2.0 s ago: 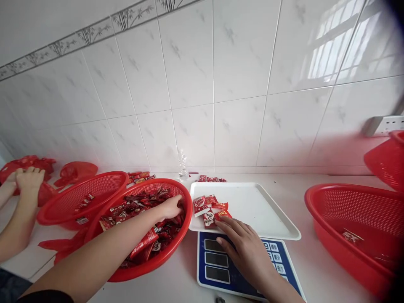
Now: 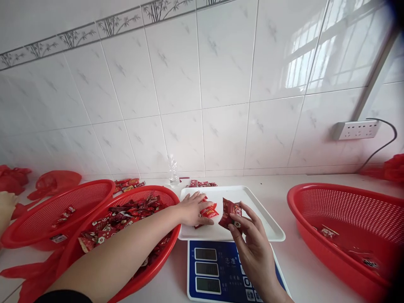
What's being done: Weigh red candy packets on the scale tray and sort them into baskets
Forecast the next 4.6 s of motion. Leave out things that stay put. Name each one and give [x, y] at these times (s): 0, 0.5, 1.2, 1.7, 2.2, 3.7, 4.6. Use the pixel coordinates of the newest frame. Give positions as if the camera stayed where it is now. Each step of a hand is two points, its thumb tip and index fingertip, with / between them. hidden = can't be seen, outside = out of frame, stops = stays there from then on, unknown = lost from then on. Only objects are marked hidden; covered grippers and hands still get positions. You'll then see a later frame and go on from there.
bunch of red candy packets: [208, 211] [200, 205] [200, 205] [200, 205] [210, 208] [204, 206] [213, 210]
dark red snack packets: [230, 214] [226, 221] [235, 236] [238, 242] [248, 234] stops
left hand: [217, 225]/[214, 204] [226, 221]/[227, 222] [230, 239]/[236, 244] [230, 245]/[233, 257] [221, 226]/[213, 200] [201, 214]/[201, 213] [217, 223]/[205, 214]
right hand: [234, 226]/[229, 215] [229, 235]/[230, 216] [236, 230]/[222, 209] [241, 229]/[217, 219] [250, 220]/[232, 212] stops

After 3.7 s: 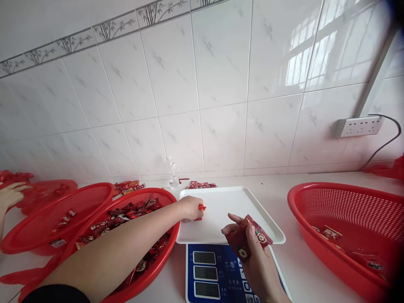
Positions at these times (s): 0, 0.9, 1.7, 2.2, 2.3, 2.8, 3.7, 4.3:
bunch of red candy packets: [201, 209] [210, 213] [128, 182] [72, 216] [63, 221] stops
handful of small red candy packets: hidden hidden hidden hidden hidden hidden [153, 205] [192, 211]
left hand: [199, 216]/[200, 215] [216, 225]/[204, 217] [146, 177]/[146, 178] unknown

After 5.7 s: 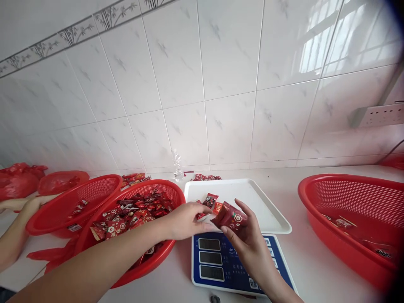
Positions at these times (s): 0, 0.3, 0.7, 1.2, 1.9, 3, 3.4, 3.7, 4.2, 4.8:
dark red snack packets: [230, 218] [223, 212] [213, 218] [220, 210] [220, 210] [220, 210] [220, 210] [217, 214] hidden hidden
handful of small red candy packets: [210, 205] [210, 205] [210, 205] [210, 205] [210, 205] [210, 205] [210, 205] [210, 205] [205, 207] [203, 199]
left hand: [213, 227]/[218, 217] [216, 223]/[216, 227] [199, 212]/[200, 206] [169, 209]/[171, 203] [163, 218]/[170, 215] [200, 220]/[204, 201] [219, 281]/[224, 276] [215, 274]/[219, 274] [222, 293]/[224, 285] [225, 289]/[225, 284]
right hand: [225, 224]/[233, 199] [227, 223]/[238, 199] [223, 223]/[214, 213] [221, 227]/[215, 216] [219, 229]/[213, 219] [221, 225]/[215, 217] [225, 216]/[222, 207] [220, 216]/[214, 205] [190, 213]/[192, 192] [195, 205]/[198, 193]

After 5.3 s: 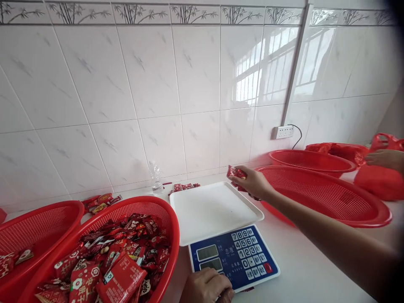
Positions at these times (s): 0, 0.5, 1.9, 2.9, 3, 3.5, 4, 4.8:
handful of small red candy packets: [237, 175] [275, 192] stops
few small red candy packets: hidden hidden [148, 210] [180, 204] stops
bright red candy packets: hidden hidden hidden hidden hidden [147, 226] [195, 199] [196, 208]
left hand: [232, 289]/[232, 292] [228, 285]/[232, 291] [217, 270]/[218, 268] [219, 269]/[218, 274] [219, 268]/[218, 275] [216, 269]/[217, 267] [218, 269]/[217, 267] [220, 269]/[218, 269]
right hand: [229, 176]/[233, 172] [272, 182]/[279, 180] [156, 212]/[154, 210] [163, 263]/[153, 251] [161, 261]/[152, 253] [145, 241]/[144, 232] [189, 210]/[190, 207] [201, 213]/[200, 210]

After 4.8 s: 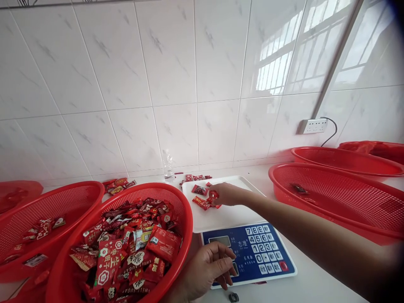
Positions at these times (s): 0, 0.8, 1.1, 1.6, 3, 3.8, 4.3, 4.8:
bright red candy packets: [210, 199] [204, 210] stops
red and maroon candy packets: hidden hidden hidden hidden [168, 206] [223, 192] [231, 192] [225, 212]
right hand: [215, 203]/[213, 201] [166, 217]/[161, 193] [209, 201]/[199, 196] [194, 198]/[186, 191] [163, 202]/[161, 206] [217, 184]/[216, 188] [221, 181]/[220, 183] [210, 186]/[208, 182]

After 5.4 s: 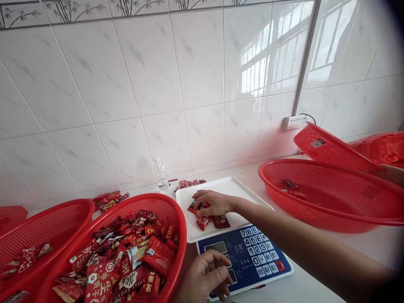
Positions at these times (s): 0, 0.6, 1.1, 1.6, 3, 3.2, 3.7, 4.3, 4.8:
few small red candy packets: [202, 212] [207, 210] [207, 210] [207, 210] [210, 184] [213, 191] [222, 202] [222, 202] [213, 205]
left hand: [229, 267]/[227, 266] [232, 271]/[231, 270] outside unknown
right hand: [198, 215]/[192, 210] [223, 220]/[214, 210] [229, 206]/[219, 202] [265, 277]/[232, 246] [232, 206]/[222, 199] [231, 202]/[222, 195] [233, 199]/[222, 192] [230, 200]/[221, 194] [220, 208]/[212, 198]

